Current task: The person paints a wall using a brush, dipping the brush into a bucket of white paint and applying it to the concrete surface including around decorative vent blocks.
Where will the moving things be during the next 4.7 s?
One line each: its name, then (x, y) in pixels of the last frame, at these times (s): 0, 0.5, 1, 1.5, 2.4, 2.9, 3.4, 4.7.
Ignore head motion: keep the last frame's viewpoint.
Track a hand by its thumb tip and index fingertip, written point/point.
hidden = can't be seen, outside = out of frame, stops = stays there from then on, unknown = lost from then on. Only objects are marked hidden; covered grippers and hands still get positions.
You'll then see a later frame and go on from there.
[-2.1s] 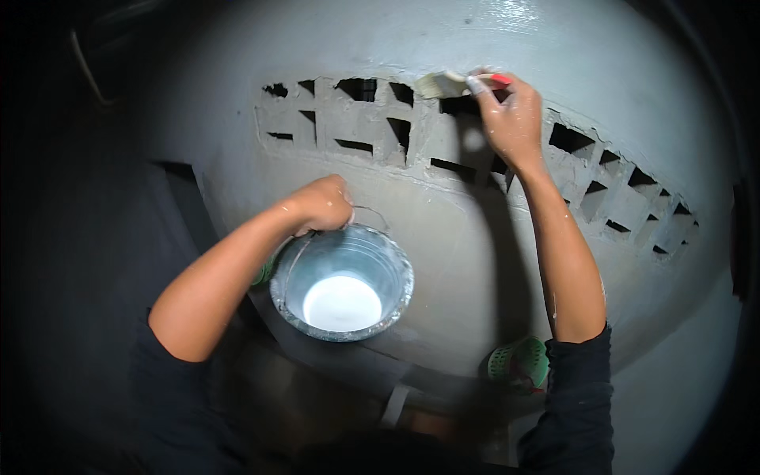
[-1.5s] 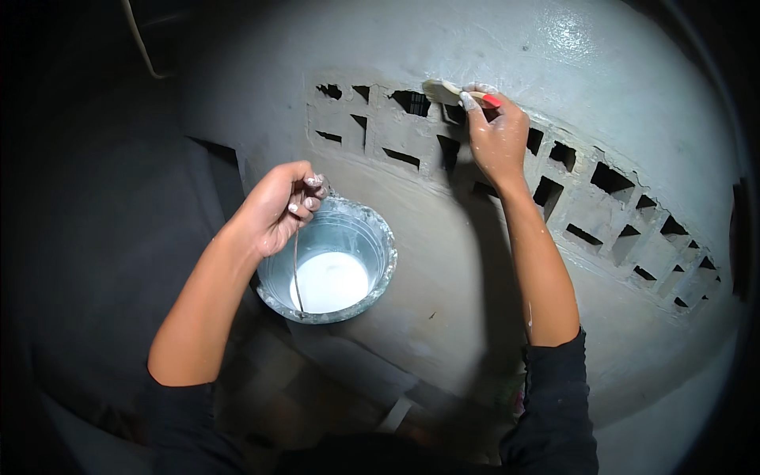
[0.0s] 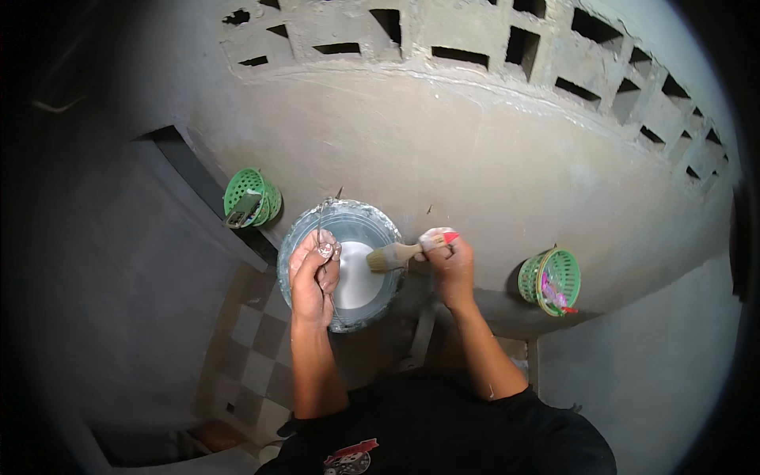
blue-grey paint bucket: (347, 266) (366, 268) (375, 270) (422, 305) (435, 288) (428, 287) (437, 286) (380, 257)
paintbrush with red-tipped handle: (407, 251) (402, 263) (423, 264) (463, 285) (483, 299) (475, 305) (491, 302) (513, 225)
left hand: (323, 246)/(330, 244) (365, 280)/(358, 277) (305, 252)/(299, 236) (371, 329)/(369, 311) (392, 318)/(388, 300) (387, 319)/(382, 301) (395, 315)/(394, 295) (351, 297)/(337, 279)
right hand: (427, 239)/(425, 240) (410, 263)/(409, 256) (430, 275)/(432, 265) (467, 300)/(467, 287) (499, 306)/(499, 300) (478, 317)/(480, 305) (499, 311)/(503, 300) (512, 242)/(515, 236)

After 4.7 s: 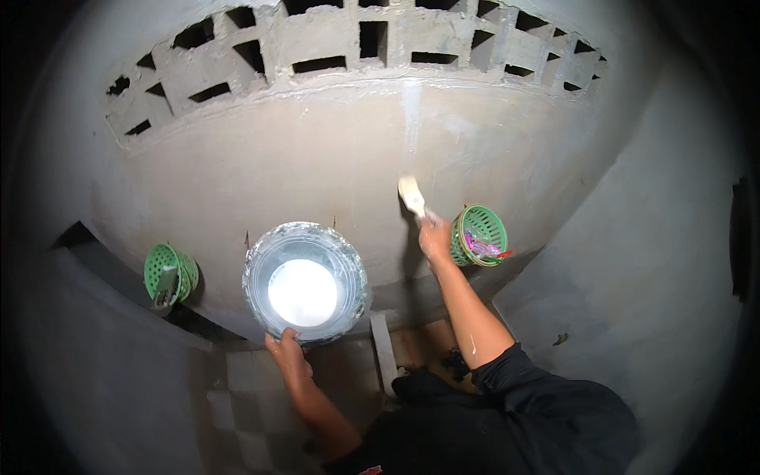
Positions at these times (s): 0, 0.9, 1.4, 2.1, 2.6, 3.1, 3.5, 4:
blue-grey paint bucket: (305, 284) (290, 302) (277, 310) (276, 309) (275, 311) (274, 311) (272, 309) (269, 301)
paintbrush with red-tipped handle: (416, 203) (364, 254) (406, 137) (385, 158) (407, 92) (371, 160) (362, 209) (372, 195)
left hand: (295, 332)/(275, 322) (283, 350)/(266, 342) (275, 358)/(258, 351) (274, 356)/(260, 344) (273, 357)/(257, 342) (271, 359)/(255, 345) (271, 357)/(250, 344) (268, 351)/(246, 336)
right hand: (421, 217)/(422, 212) (369, 268)/(374, 266) (404, 168)/(410, 163) (385, 186)/(390, 182) (402, 126)/(409, 118) (383, 172)/(387, 166) (372, 221)/(370, 214) (372, 227)/(376, 215)

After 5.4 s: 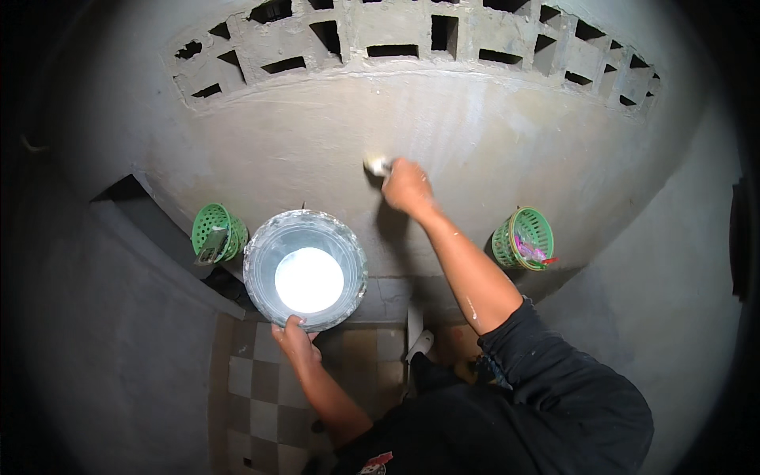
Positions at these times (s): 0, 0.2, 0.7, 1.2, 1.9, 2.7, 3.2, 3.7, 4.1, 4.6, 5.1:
blue-grey paint bucket: (305, 272) (306, 275) (309, 275) (315, 270) (328, 263) (322, 282) (317, 259) (344, 273) (348, 269) stops
paintbrush with red-tipped handle: (382, 167) (394, 70) (409, 141) (435, 205) (453, 236) (418, 244) (362, 258) (373, 266) (374, 294) (358, 300) (367, 265)
left hand: (300, 318)/(281, 305) (300, 322)/(282, 309) (304, 323)/(289, 313) (308, 314)/(293, 301) (308, 305)/(298, 290) (301, 319)/(292, 313) (294, 307)/(286, 293) (307, 307)/(310, 289) (313, 303)/(314, 284) (320, 298)/(320, 274) (322, 301)/(323, 276)
right hand: (391, 179)/(392, 172) (397, 103)/(403, 99) (417, 152)/(424, 146) (442, 216)/(447, 205) (454, 244)/(462, 242) (420, 255)/(424, 247) (380, 279)/(376, 261) (386, 283)/(389, 264) (392, 301)/(396, 290) (370, 304)/(375, 294) (382, 275)/(386, 265)

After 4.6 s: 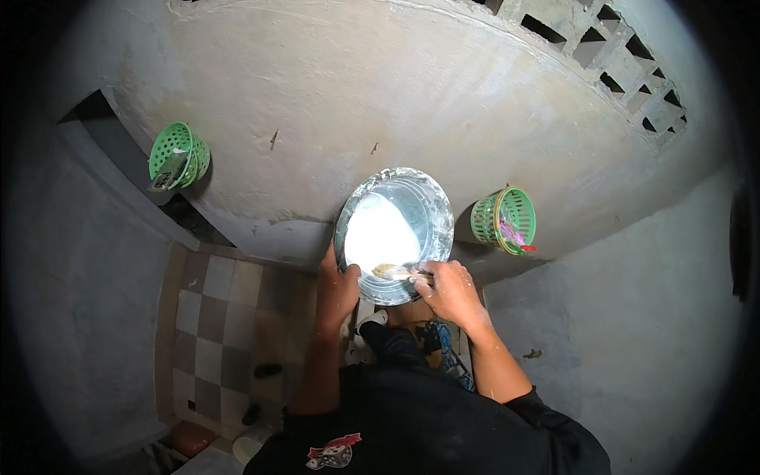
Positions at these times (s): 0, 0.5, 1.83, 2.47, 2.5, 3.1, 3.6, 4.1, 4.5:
blue-grey paint bucket: (393, 236) (398, 243) (413, 252) (415, 212) (418, 209) (450, 171) (421, 148) (384, 154) (395, 147)
paintbrush with red-tipped handle: (401, 274) (408, 235) (385, 243) (413, 252) (418, 248) (502, 190) (558, 110) (538, 123) (495, 156)
left hand: (352, 268)/(348, 237) (359, 272)/(357, 241) (365, 278)/(370, 246) (369, 243)/(373, 211) (371, 239)/(375, 208) (400, 185)/(403, 165) (370, 162)/(363, 141) (329, 183)/(327, 163) (340, 179)/(338, 157)
right hand: (419, 282)/(420, 270) (426, 250)/(429, 239) (388, 251)/(392, 243) (423, 263)/(419, 249) (427, 261)/(424, 247) (518, 214)/(512, 205) (555, 130)/(562, 118) (539, 151)/(545, 139) (494, 180)/(499, 176)

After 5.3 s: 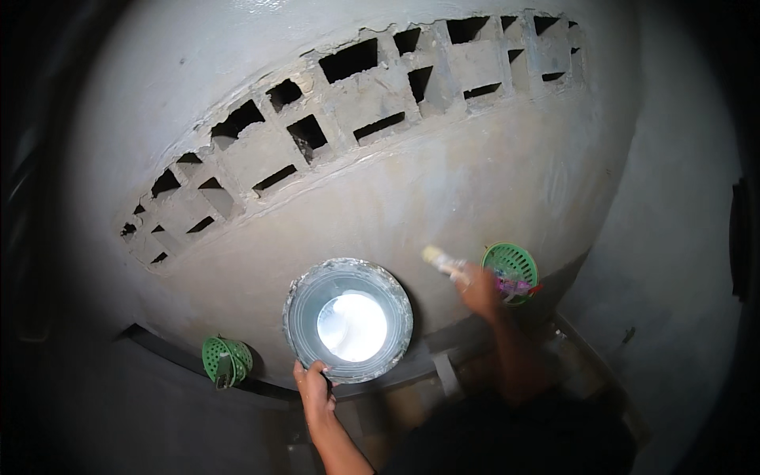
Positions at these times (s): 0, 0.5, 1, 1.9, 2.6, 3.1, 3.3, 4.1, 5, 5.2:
blue-grey paint bucket: (348, 321) (361, 318) (366, 315) (377, 309) (375, 308) (371, 308) (372, 310) (367, 308) (372, 306) (366, 308)
paintbrush with red-tipped handle: (448, 265) (430, 276) (440, 243) (489, 190) (475, 194) (439, 249) (484, 191) (465, 227) (422, 260) (462, 185)
left hand: (323, 364)/(316, 348) (340, 358)/(329, 342) (345, 355)/(338, 339) (351, 349)/(344, 332) (353, 343)/(343, 327) (349, 343)/(342, 328) (350, 344)/(342, 331) (346, 345)/(338, 331) stops
right hand: (458, 277)/(462, 265) (442, 284)/(446, 275) (444, 262)/(451, 256) (498, 202)/(499, 191) (485, 209)/(486, 199) (450, 259)/(452, 249) (488, 205)/(490, 196) (467, 243)/(470, 235) (432, 268)/(433, 259) (471, 196)/(472, 184)

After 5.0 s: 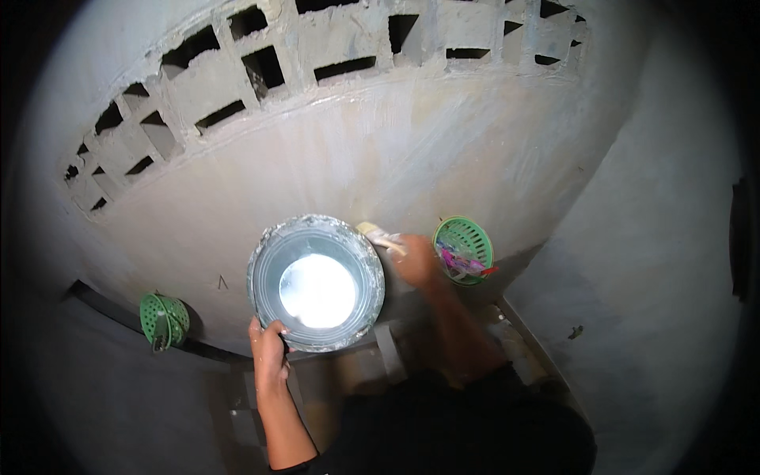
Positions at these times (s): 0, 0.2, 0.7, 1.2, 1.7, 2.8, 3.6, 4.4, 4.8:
blue-grey paint bucket: (316, 284) (308, 286) (305, 281) (307, 276) (309, 276) (305, 281) (303, 283) (314, 287) (303, 294)
paintbrush with red-tipped handle: (381, 237) (439, 156) (399, 203) (408, 184) (461, 125) (452, 173) (519, 111) (516, 156) (375, 251)
right hand: (392, 249)/(394, 239) (448, 170)/(452, 157) (414, 224)/(417, 214) (416, 211)/(419, 209) (462, 154)/(468, 151) (464, 191)/(467, 175) (513, 133)/(522, 121) (507, 171)/(517, 162) (384, 267)/(385, 259)

